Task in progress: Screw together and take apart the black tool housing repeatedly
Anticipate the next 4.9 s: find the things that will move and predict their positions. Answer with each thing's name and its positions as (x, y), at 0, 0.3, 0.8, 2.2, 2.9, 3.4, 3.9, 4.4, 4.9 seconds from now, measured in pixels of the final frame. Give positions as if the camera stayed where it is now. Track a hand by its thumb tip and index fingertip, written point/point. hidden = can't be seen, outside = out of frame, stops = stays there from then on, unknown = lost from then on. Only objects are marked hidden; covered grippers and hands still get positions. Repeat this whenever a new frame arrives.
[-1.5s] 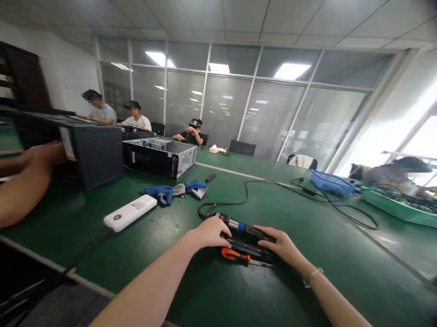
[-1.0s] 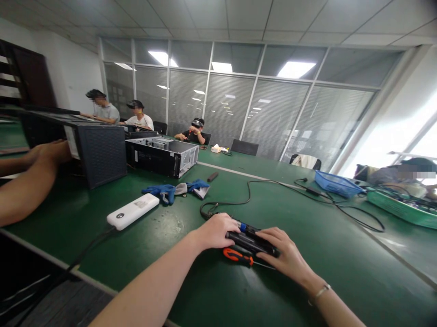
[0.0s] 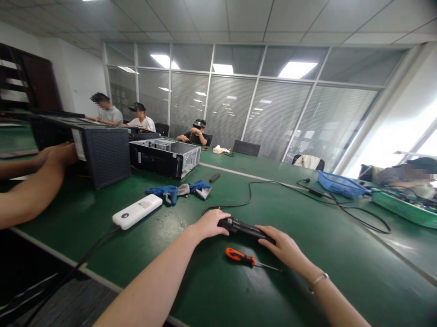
orange and black screwdriver: (249, 261) (249, 261) (249, 261) (254, 228) (252, 229) (259, 228) (258, 230) (260, 231) (264, 228)
black housing cover: (246, 229) (250, 233) (250, 234) (253, 239) (259, 240) (262, 244) stops
corded electric screwdriver body: (247, 234) (251, 238) (251, 240) (259, 245) (263, 245) (265, 249) (266, 249) stops
left hand: (229, 237)/(233, 217) (233, 238)/(238, 221) (234, 239)/(239, 224) (237, 240)/(244, 228) (237, 240)/(245, 229) (240, 248)/(248, 233) stops
right hand: (262, 240)/(256, 228) (270, 247)/(263, 233) (266, 248)/(260, 234) (250, 236)/(255, 216) (254, 237)/(255, 221) (256, 237)/(262, 217) (255, 238)/(261, 219) (256, 236)/(263, 217) (258, 235)/(270, 213)

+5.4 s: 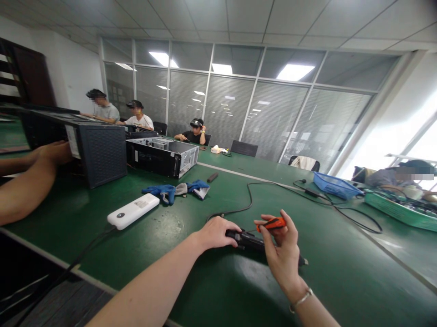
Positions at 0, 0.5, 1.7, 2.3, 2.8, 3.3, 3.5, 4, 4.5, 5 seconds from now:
orange and black screwdriver: (268, 225) (262, 222) (261, 223) (259, 225) (258, 225) (257, 224) (258, 224) (259, 224) (244, 220) (243, 221)
left hand: (238, 248)/(243, 232) (242, 252)/(248, 236) (242, 252)/(249, 236) (243, 253)/(248, 237) (242, 252)/(248, 238) (242, 252)/(248, 236) (235, 249)/(244, 234) (227, 243)/(230, 235) (227, 238)/(230, 236) (227, 239)/(231, 236)
right hand: (265, 230)/(280, 213) (260, 227)/(272, 208) (259, 230)/(270, 211) (258, 232)/(265, 213) (258, 231)/(262, 213) (259, 232)/(262, 212) (260, 233)/(265, 214) (258, 233)/(274, 216) (245, 229)/(252, 210) (245, 230)/(251, 212)

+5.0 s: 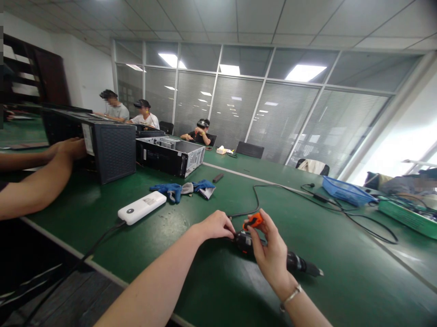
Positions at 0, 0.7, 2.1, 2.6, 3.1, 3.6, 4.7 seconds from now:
orange and black screwdriver: (251, 222) (245, 222) (243, 222) (243, 224) (244, 223) (246, 227) (258, 287)
corded electric screwdriver body: (263, 251) (279, 255) (278, 256) (280, 257) (280, 257) (281, 258) (267, 252)
right hand: (253, 231)/(260, 213) (244, 229)/(248, 210) (246, 233)/(246, 214) (244, 232)/(245, 217) (246, 233)/(246, 216) (248, 236)/(251, 221) (281, 261)/(276, 243)

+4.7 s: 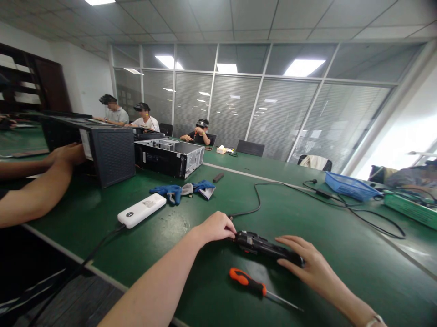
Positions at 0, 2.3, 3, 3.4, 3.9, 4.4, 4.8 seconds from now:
black housing cover: (266, 247) (349, 248) (270, 234) (258, 252) (261, 254) stops
corded electric screwdriver body: (268, 253) (407, 278) (407, 278) (407, 278) (362, 256) (335, 243) (265, 229)
left hand: (235, 238)/(239, 236) (239, 236)/(242, 237) (240, 238)/(244, 227) (237, 255)/(240, 241) (236, 254)/(239, 239) (237, 258)/(239, 240) (238, 254)/(242, 240)
right hand: (283, 262)/(278, 243) (364, 264)/(373, 270) (286, 245)/(283, 238) (280, 259)/(272, 251) unknown

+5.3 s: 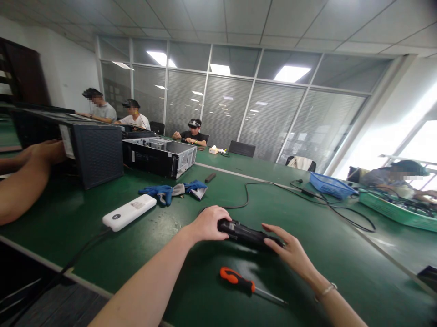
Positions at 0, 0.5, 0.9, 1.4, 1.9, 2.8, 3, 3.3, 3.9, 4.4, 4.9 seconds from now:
orange and black screwdriver: (248, 285) (248, 285) (248, 285) (248, 285) (248, 285) (248, 285) (248, 285) (248, 285) (248, 285) (244, 275) (268, 236)
black housing cover: (249, 234) (243, 226) (238, 225) (236, 225) (238, 224) (240, 226) (241, 227) (241, 228) (251, 240) stops
corded electric screwdriver body: (250, 239) (244, 232) (240, 230) (238, 230) (240, 230) (241, 232) (242, 232) (243, 233) (253, 245) (260, 249) (257, 246)
left hand: (227, 237)/(233, 224) (224, 230)/(229, 217) (220, 228)/(224, 216) (217, 231)/(222, 218) (220, 227)/(225, 217) (222, 230)/(228, 219) (224, 232)/(231, 220) (224, 233)/(230, 221) (232, 248)/(236, 230) (235, 247)/(240, 234) (235, 245)/(241, 233)
right hand: (266, 241)/(262, 226) (260, 239)/(254, 224) (253, 238)/(248, 224) (252, 236)/(245, 224) (255, 234)/(248, 222) (256, 238)/(249, 227) (258, 237)/(252, 227) (259, 240)/(252, 229) (270, 253)/(261, 241) (240, 288)/(237, 280) (262, 240)/(278, 224)

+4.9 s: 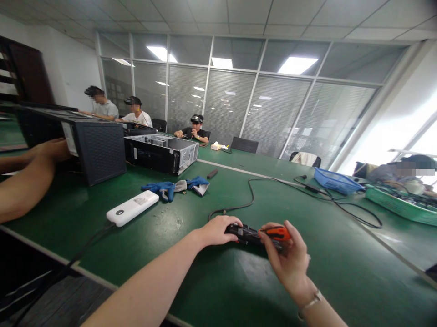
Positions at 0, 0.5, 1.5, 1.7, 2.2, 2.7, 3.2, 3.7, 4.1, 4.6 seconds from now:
orange and black screwdriver: (271, 233) (257, 238) (258, 234) (256, 239) (260, 237) (258, 235) (256, 236) (260, 233) (281, 224) (279, 222)
black housing cover: (255, 236) (250, 237) (261, 242) (261, 248) (265, 247) (264, 247) (262, 246) (264, 244) (263, 241) (266, 246)
corded electric screwdriver body: (259, 243) (264, 248) (265, 248) (265, 252) (268, 251) (267, 251) (266, 251) (267, 249) (268, 248) (271, 252)
left hand: (238, 242)/(244, 230) (239, 242)/(244, 230) (238, 239)/(248, 232) (238, 239)/(249, 232) (238, 239)/(249, 231) (238, 239)/(248, 232) (238, 239)/(249, 232) (238, 239)/(249, 231) (241, 242)/(251, 233) (245, 247)/(254, 238)
right hand: (265, 237)/(281, 221) (255, 244)/(250, 232) (258, 242)/(257, 226) (255, 242)/(255, 228) (257, 240)/(258, 228) (253, 242)/(257, 224) (259, 243)/(259, 226) (258, 239)/(263, 219) (279, 230)/(305, 214) (278, 223)/(298, 206)

